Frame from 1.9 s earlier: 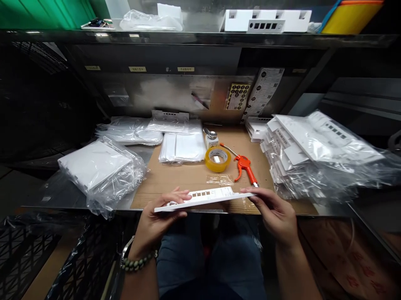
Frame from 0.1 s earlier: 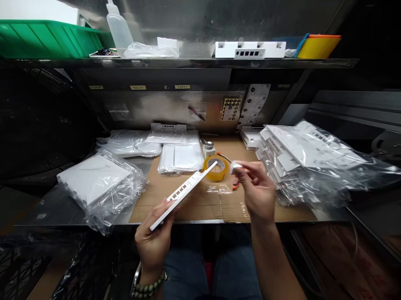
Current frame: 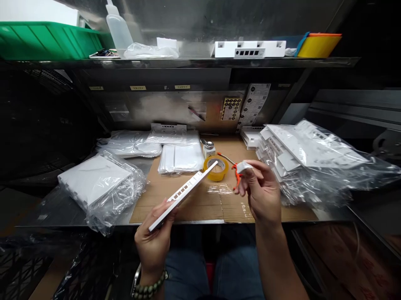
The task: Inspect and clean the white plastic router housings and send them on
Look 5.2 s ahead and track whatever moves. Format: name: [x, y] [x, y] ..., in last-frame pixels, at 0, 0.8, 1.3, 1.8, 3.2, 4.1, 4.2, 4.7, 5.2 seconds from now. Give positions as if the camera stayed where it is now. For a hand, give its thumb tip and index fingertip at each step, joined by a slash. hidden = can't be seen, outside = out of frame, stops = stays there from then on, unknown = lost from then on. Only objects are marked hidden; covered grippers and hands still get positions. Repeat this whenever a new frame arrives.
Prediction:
white plastic router housing: [182, 193] [183, 196] [183, 198] [190, 197] [195, 190] [178, 193] [175, 192] [166, 198] [160, 204]
small white wipe: [243, 167] [204, 187] [201, 192] [196, 199] [250, 180] [168, 239] [176, 227] [231, 188] [222, 202]
left hand: [175, 211]/[173, 205] [182, 216]/[185, 209] [182, 217]/[186, 211] [184, 217]/[186, 210] [157, 185]/[181, 181] [160, 190]/[166, 177] [158, 191]/[159, 178] [127, 202]/[143, 181] [125, 207]/[129, 191]
right hand: [242, 170]/[241, 163] [204, 194]/[201, 185] [203, 195]/[199, 195] [202, 197]/[198, 197] [252, 182]/[252, 178] [176, 237]/[172, 234] [178, 234]/[174, 231] [231, 192]/[229, 190] [228, 204]/[225, 200]

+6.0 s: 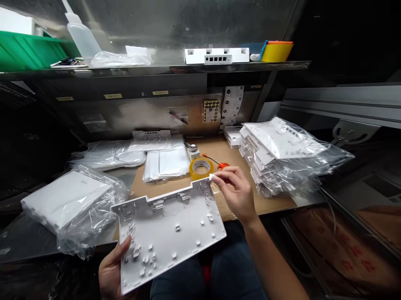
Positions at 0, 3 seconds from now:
white plastic router housing: [169, 233] outside
left hand: [128, 239]/[132, 218] outside

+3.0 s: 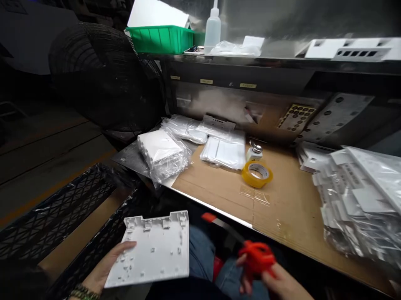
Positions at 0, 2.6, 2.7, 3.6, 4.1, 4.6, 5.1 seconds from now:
white plastic router housing: [152, 249] hidden [219, 218] [294, 228] [282, 207] [260, 182] [269, 177]

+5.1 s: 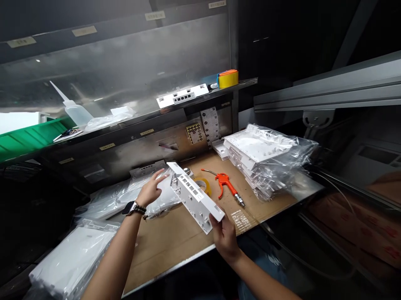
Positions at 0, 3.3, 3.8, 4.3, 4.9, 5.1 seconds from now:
white plastic router housing: hidden outside [207, 203] [178, 250] [199, 246] [198, 244]
right hand: [210, 215]/[208, 199] outside [269, 187]/[260, 174] [223, 225]/[218, 214] [233, 229]/[229, 217] [235, 230]/[228, 218]

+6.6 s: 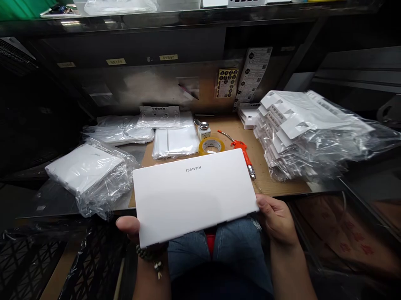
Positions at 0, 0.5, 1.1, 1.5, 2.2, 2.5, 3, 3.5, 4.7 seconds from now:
white plastic router housing: [195, 197] [194, 197] [194, 196] [210, 195] [158, 186] [146, 193] [149, 192] [153, 178] hidden
small white wipe: hidden hidden hidden hidden [206, 151] [207, 147] [204, 125] [201, 123] [149, 215]
right hand: [256, 199]/[244, 195] [253, 198]/[240, 198] [252, 193]/[248, 176] [252, 194]/[251, 185] [210, 156]/[207, 152] [206, 149]/[209, 148] [206, 122]/[206, 122] [200, 124]/[200, 124] [157, 216]/[152, 214]

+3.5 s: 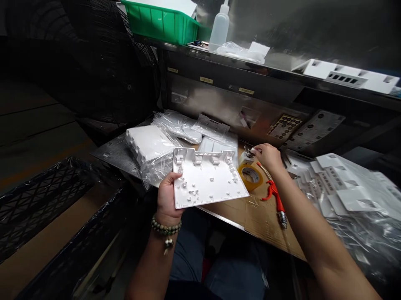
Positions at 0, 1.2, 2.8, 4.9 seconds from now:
white plastic router housing: [208, 178] hidden hidden [155, 230]
orange air blow gun: [273, 191] [273, 191] [273, 191] [289, 196]
small white wipe: [253, 151] [208, 206] [273, 176] hidden
right hand: [252, 151]/[251, 151] [213, 211]/[209, 207] [277, 178]/[271, 175] [282, 208]/[281, 200]

